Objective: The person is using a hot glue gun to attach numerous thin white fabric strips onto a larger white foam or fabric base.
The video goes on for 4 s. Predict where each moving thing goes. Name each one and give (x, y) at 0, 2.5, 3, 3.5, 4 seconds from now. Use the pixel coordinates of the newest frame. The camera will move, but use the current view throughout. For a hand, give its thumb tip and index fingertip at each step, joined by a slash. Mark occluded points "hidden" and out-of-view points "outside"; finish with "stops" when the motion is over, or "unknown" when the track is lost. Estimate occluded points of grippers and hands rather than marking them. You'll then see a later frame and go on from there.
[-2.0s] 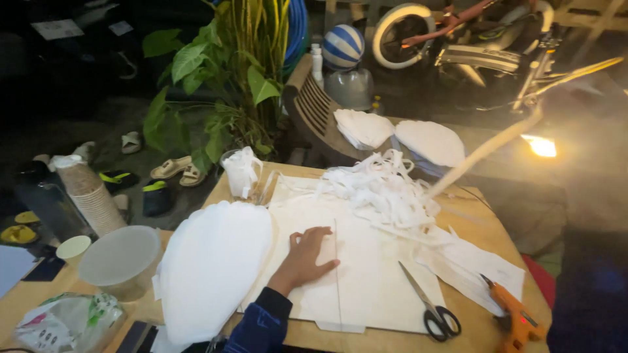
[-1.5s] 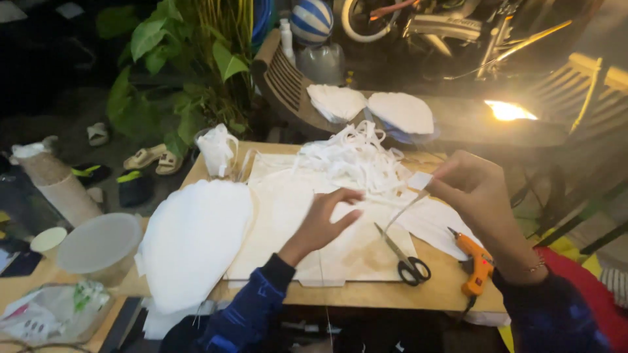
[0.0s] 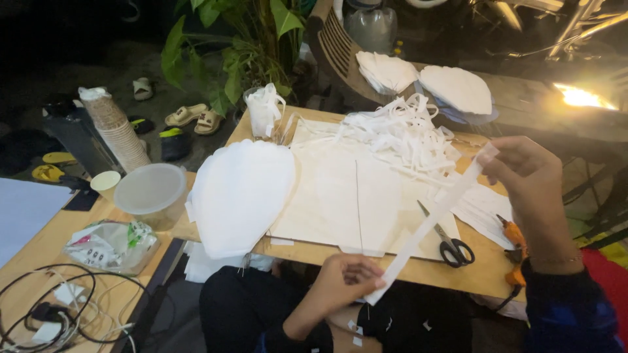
thin white fabric strip: (432, 222) (489, 136) (447, 237) (437, 250) (418, 234)
left hand: (383, 285)/(382, 277) (370, 265)/(362, 243) (415, 260)/(426, 267) (385, 282)/(392, 290) (325, 259)/(314, 283)
right hand: (484, 164)/(486, 148) (512, 107)/(508, 115) (487, 213)/(484, 209) (513, 205)/(513, 202) (492, 206)/(484, 212)

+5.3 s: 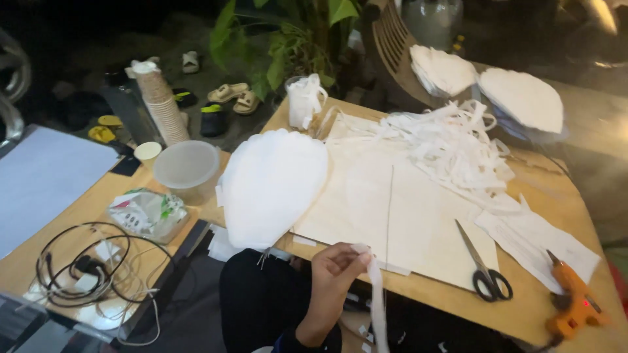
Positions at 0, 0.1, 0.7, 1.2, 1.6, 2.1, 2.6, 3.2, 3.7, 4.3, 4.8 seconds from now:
thin white fabric strip: (377, 299) (379, 307) (401, 303) (421, 317) (436, 331) (438, 335) (437, 335) (419, 324) (406, 318) (418, 301) (416, 299)
black-handled scissors: (482, 267) (482, 267) (487, 264) (469, 333) (440, 343) (441, 344) (439, 342) (430, 342) stops
left hand: (366, 259)/(365, 250) (375, 266)/(377, 263) (406, 298)/(404, 291) (423, 310)/(420, 310) (434, 329)/(431, 331) (435, 333)/(431, 334) (434, 334)/(431, 334) (427, 325)/(426, 324) (422, 321)/(423, 316) (421, 306)/(427, 287) (425, 303)/(430, 282)

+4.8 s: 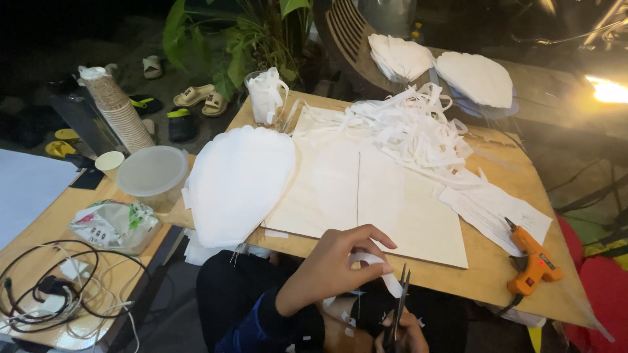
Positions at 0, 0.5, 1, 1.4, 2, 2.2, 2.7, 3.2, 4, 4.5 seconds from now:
thin white fabric strip: (379, 269) (376, 267) (378, 272) (378, 273) (362, 260) (344, 271) (351, 285) (369, 281) (421, 270) (434, 292)
black-handled scissors: (398, 312) (395, 312) (399, 309) (401, 313) (427, 294) (448, 250) (440, 240) stops
left hand: (386, 271)/(390, 251) (384, 270)/(386, 253) (385, 274)/(386, 259) (387, 274)/(387, 261) (373, 268)/(374, 255) (360, 265)/(360, 252) (358, 266)/(356, 262) (377, 274)/(375, 270) (374, 310)/(381, 307) outside/(375, 351)
right hand: (395, 335)/(387, 320) (393, 318)/(385, 315) (395, 332)/(389, 321) (396, 321)/(391, 326) (408, 320)/(424, 296) (442, 275)/(454, 255) (442, 259)/(452, 248) (390, 265)/(388, 258) (473, 234)/(478, 229) (492, 232)/(499, 226)

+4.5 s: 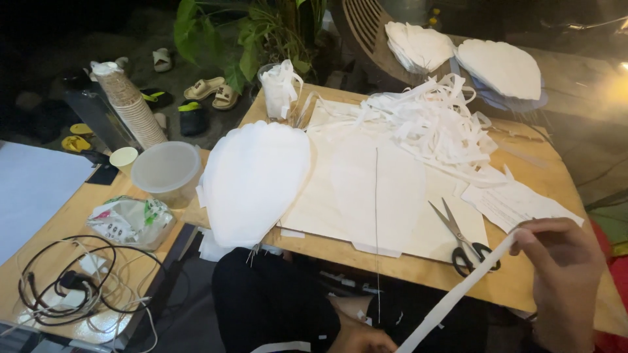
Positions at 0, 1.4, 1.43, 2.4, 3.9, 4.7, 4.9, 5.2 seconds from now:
thin white fabric strip: (453, 295) (378, 198) (378, 198) (377, 198) (366, 205) (380, 202) stops
left hand: outside/(391, 352) (375, 241)/(371, 225) (375, 241)/(371, 225) (373, 242)/(368, 228) (373, 165)/(373, 156) (372, 162)/(376, 150) (371, 162)/(376, 151) (373, 169)/(375, 150)
right hand: (519, 235)/(527, 229) (383, 148)/(379, 151) (383, 149)/(379, 152) (375, 147)/(381, 135) (372, 275)/(384, 289) (383, 275)/(386, 280) stops

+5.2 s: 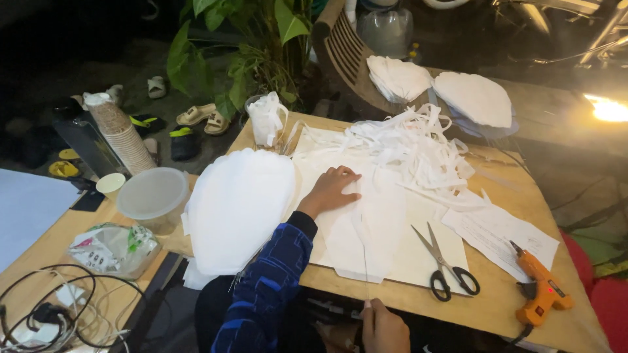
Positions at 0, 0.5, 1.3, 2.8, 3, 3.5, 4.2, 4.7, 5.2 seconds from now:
left hand: (357, 196)/(359, 177) (360, 200)/(358, 176) (361, 200)/(359, 178) (361, 206)/(359, 177) (364, 207)/(360, 179) (361, 207)/(359, 177) stops
right hand: (368, 308)/(369, 312) (366, 304)/(358, 320) (365, 303)/(355, 320) (366, 251)/(378, 247) (359, 229)/(367, 230) (367, 261)/(369, 248) (360, 275)/(362, 264) (355, 279)/(368, 277) (372, 288)/(374, 272)

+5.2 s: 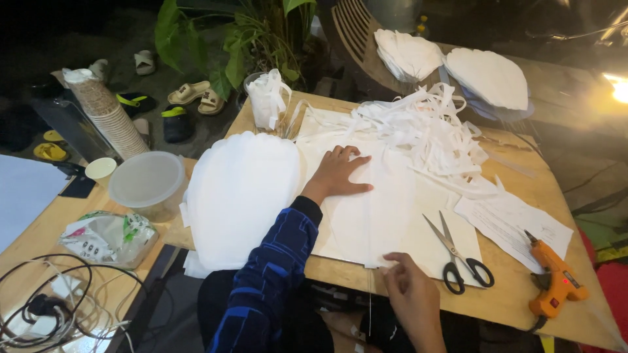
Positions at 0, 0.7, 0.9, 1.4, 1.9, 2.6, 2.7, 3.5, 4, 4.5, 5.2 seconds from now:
thin white fabric strip: (374, 214) (374, 209) (373, 209) (373, 208) (372, 208) (371, 206) (371, 206) (375, 220) (373, 205) (374, 155) (375, 153)
thin metal wire: (371, 259) (372, 252) (372, 252) (374, 251) (373, 249) (370, 246) (371, 246) (379, 263) (379, 252) (376, 228) (389, 250)
left hand: (370, 187)/(368, 157) (365, 173)/(367, 155) (364, 173)/(366, 156) (366, 166)/(365, 157) (369, 160)/(357, 152) (367, 160)/(357, 154) (367, 160)/(358, 155) (372, 225)/(371, 201) (370, 202)/(371, 198) (359, 168)/(357, 166) (373, 213)/(370, 184)
right hand: (383, 275)/(385, 259) (376, 271)/(371, 255) (377, 274)/(370, 255) (375, 270)/(370, 253) (376, 271)/(369, 253) (371, 271)/(367, 254) (370, 268)/(367, 253) (458, 279)/(466, 266) (455, 281)/(459, 267) unknown

